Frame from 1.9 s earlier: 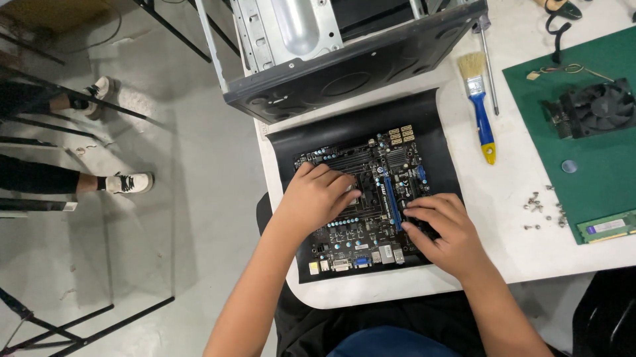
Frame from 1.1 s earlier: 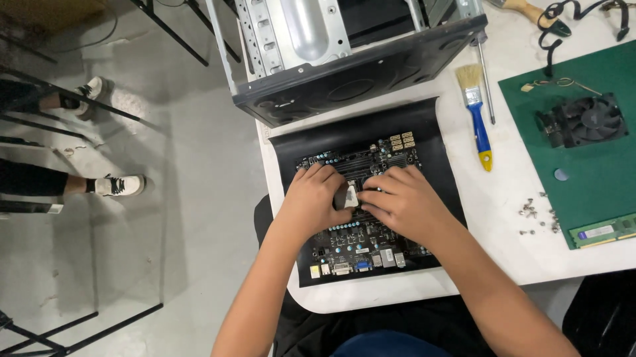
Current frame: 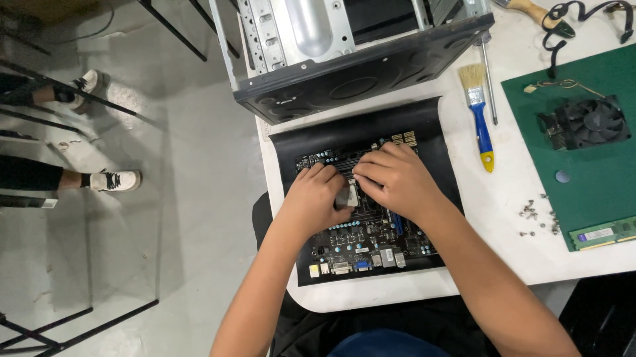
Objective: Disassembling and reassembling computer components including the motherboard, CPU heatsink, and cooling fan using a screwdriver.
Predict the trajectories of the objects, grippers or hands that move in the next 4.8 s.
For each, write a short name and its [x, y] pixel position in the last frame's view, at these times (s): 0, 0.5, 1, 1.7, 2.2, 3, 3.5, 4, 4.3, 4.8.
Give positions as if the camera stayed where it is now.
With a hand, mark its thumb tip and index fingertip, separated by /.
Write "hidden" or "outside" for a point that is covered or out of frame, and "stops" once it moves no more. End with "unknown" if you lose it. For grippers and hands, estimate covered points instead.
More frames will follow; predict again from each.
black CPU heatsink with cooling fan: [588, 123] [588, 123] [588, 123] [588, 123] [588, 123] [588, 123] [588, 124] [582, 127] [576, 126] [604, 122]
left hand: [346, 209]/[340, 187] [343, 209]/[342, 192] [290, 203]/[291, 195] [297, 209]/[296, 203] [344, 215]/[336, 183] [347, 214]/[340, 197] [268, 207]/[265, 203] [236, 274]/[240, 277] [278, 316]/[282, 319] [277, 306]/[278, 308]
right hand: [355, 171]/[356, 174] [357, 173]/[353, 173] [367, 210]/[362, 201] [366, 220]/[366, 213] [415, 211]/[413, 200] [554, 202]/[559, 192] [564, 127]/[622, 87] [572, 166]/[573, 79] [593, 163]/[554, 86] [598, 157]/[593, 73]

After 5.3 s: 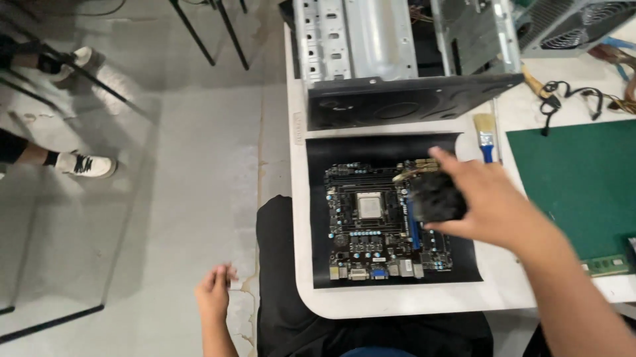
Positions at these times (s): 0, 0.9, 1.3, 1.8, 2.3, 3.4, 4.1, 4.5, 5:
black CPU heatsink with cooling fan: [437, 197] [350, 209] [352, 210] [358, 209] [367, 205] [379, 204] stops
left hand: [221, 269]/[231, 267] [337, 219]/[335, 194] [332, 217]/[332, 196] [329, 214]/[333, 197] [336, 212]/[338, 195] [364, 229]/[367, 181] [364, 229]/[371, 180] [363, 231]/[366, 183] [370, 230]/[367, 182]
right hand: [429, 232]/[430, 155] [358, 236]/[349, 168] [364, 236]/[354, 167] [371, 236]/[358, 168] [376, 233]/[364, 167] [401, 228]/[403, 179] [405, 208]/[398, 196] [393, 233]/[393, 178] [396, 230]/[393, 180]

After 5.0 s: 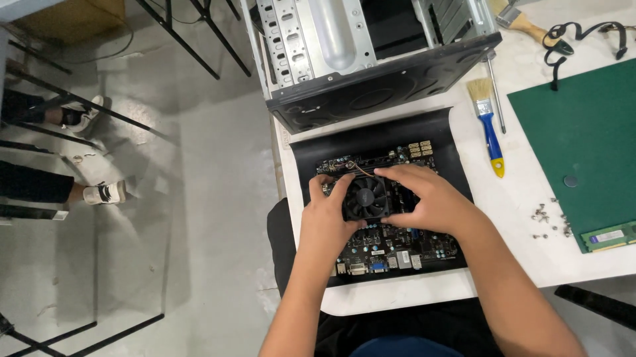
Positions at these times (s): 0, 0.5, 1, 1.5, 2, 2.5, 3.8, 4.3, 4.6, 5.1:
left hand: [361, 225]/[350, 178] [359, 224]/[349, 179] [363, 225]/[349, 179] [357, 223]/[346, 177] [353, 223]/[347, 180] [355, 222]/[349, 177] [334, 212]/[329, 190] [333, 207]/[330, 191] [337, 206]/[333, 197] [331, 208]/[329, 196]
right hand: [387, 222]/[377, 171] [386, 222]/[377, 175] [389, 223]/[381, 173] [383, 222]/[378, 173] [399, 196]/[392, 188] [392, 196]/[390, 193] [397, 195]/[398, 194] [397, 193]/[398, 193] [406, 191]/[399, 190] [397, 194]/[392, 188]

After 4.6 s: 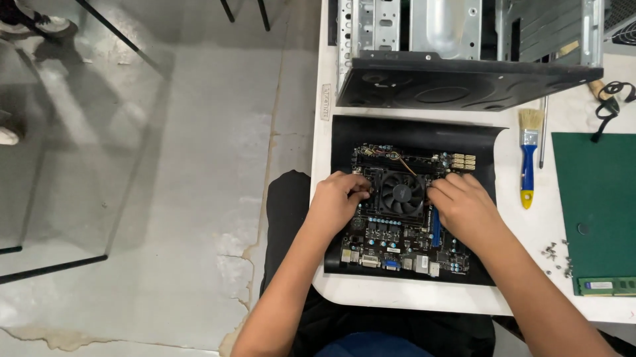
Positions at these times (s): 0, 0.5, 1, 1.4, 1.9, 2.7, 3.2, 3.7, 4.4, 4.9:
black CPU heatsink with cooling fan: [400, 194] [401, 194] [401, 193] [423, 199] [415, 193] [399, 200] [399, 197] [429, 197] [403, 195] [401, 197]
left hand: [368, 195]/[367, 185] [374, 197]/[372, 183] [369, 195]/[372, 183] [414, 201]/[415, 184] [430, 200]/[428, 195] [418, 196]/[419, 188] [422, 204]/[420, 197] [401, 165]/[389, 160] [377, 177]/[373, 175] [377, 163]/[377, 186]
right hand: [438, 198]/[432, 196] [434, 199]/[431, 193] [438, 194]/[438, 203] [474, 207]/[470, 198] [461, 226]/[462, 210] [456, 225]/[458, 211] [457, 224]/[457, 211] [462, 225]/[463, 209] [398, 223]/[406, 168] [396, 222]/[402, 174]

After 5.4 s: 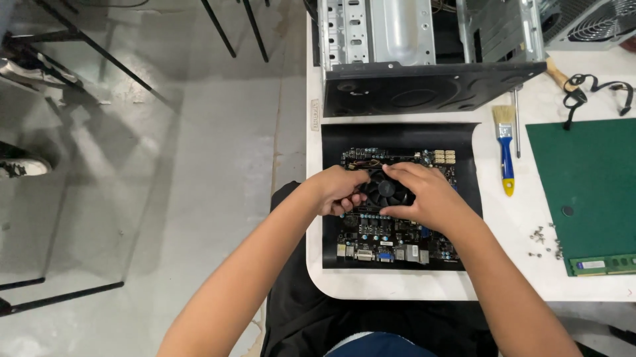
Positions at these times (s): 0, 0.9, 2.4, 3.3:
left hand: [369, 178]/[365, 197] [362, 198]/[360, 202] [348, 173]/[353, 168] [345, 176]/[350, 171]

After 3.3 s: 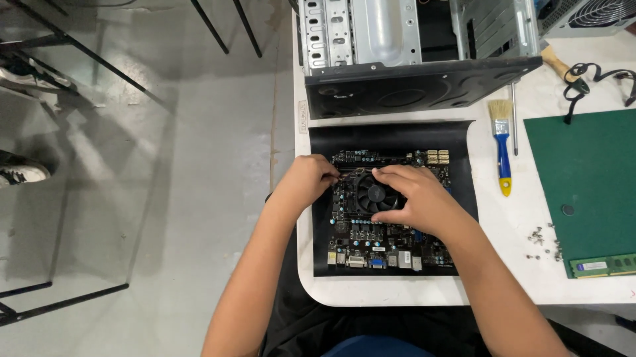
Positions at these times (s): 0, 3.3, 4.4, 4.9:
long screwdriver with dark handle: [514, 102] [528, 92] [533, 104] [533, 104]
left hand: [332, 180]/[337, 174] [258, 292]/[262, 301] [351, 275]/[341, 256] [350, 276]/[340, 258]
right hand: [373, 219]/[375, 177] [518, 96]/[531, 110] [409, 232]/[412, 175] [392, 225]/[385, 183]

